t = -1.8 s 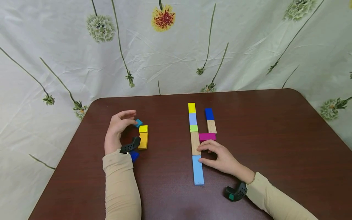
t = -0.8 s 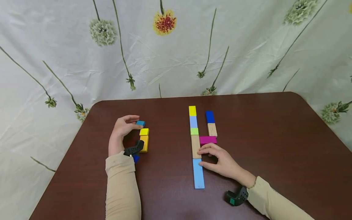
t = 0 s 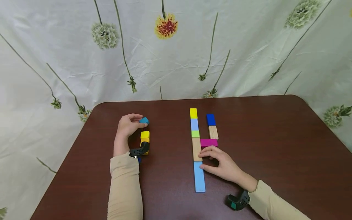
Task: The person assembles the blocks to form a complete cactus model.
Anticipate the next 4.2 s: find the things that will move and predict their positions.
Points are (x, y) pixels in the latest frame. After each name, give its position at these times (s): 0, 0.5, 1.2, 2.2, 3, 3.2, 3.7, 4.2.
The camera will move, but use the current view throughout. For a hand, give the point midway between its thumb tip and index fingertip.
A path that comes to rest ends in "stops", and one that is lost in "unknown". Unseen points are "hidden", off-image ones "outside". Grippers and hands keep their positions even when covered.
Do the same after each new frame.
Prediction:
small teal block: (144, 121) (160, 112) (177, 104) (190, 103) (190, 105) stops
left hand: (138, 120) (154, 112) (170, 104) (184, 103) stops

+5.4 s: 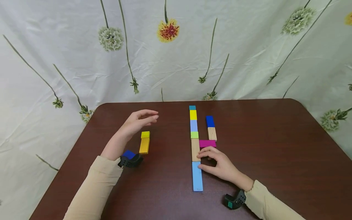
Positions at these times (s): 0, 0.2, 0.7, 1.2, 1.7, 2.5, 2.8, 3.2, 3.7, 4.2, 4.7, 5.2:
orange rectangular block: (144, 145) (144, 145) (144, 145) (145, 145) (147, 145) (150, 151) (153, 151) (161, 138) (175, 127) (181, 123) (182, 126) (183, 126)
left hand: (151, 115) (142, 122) (137, 136) (137, 141) (139, 141) (141, 147) (142, 149) (149, 139) (163, 128) (169, 124) stops

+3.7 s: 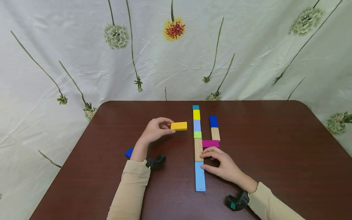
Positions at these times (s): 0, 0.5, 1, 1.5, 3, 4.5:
orange rectangular block: (179, 126) (185, 123) (186, 125) stops
dark blue rectangular block: (130, 154) (130, 154) (130, 154) (130, 154) (130, 154) (146, 158)
left hand: (167, 127) (173, 123) (174, 124) (175, 125) (137, 125) (145, 150)

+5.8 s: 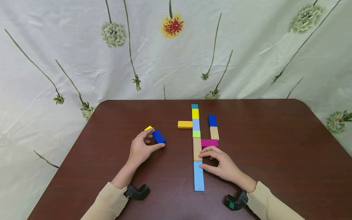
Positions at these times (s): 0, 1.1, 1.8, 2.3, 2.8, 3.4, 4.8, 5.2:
dark blue rectangular block: (159, 137) (176, 112) (175, 114) (176, 115) (179, 115) stops
left hand: (152, 136) (169, 110) (168, 112) (167, 112) (170, 113) (171, 113) (162, 109) (149, 113)

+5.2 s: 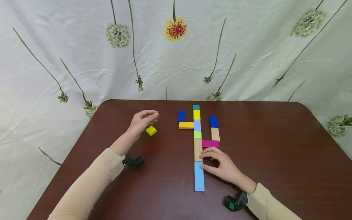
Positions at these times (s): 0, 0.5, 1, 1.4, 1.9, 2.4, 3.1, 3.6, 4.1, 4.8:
small yellow square block: (151, 131) (151, 131) (152, 130) (154, 128) (158, 125) (159, 122) (167, 114) (178, 105) stops
left hand: (151, 113) (140, 124) (141, 129) (145, 127) (150, 124) (151, 122) (159, 114) (169, 105) stops

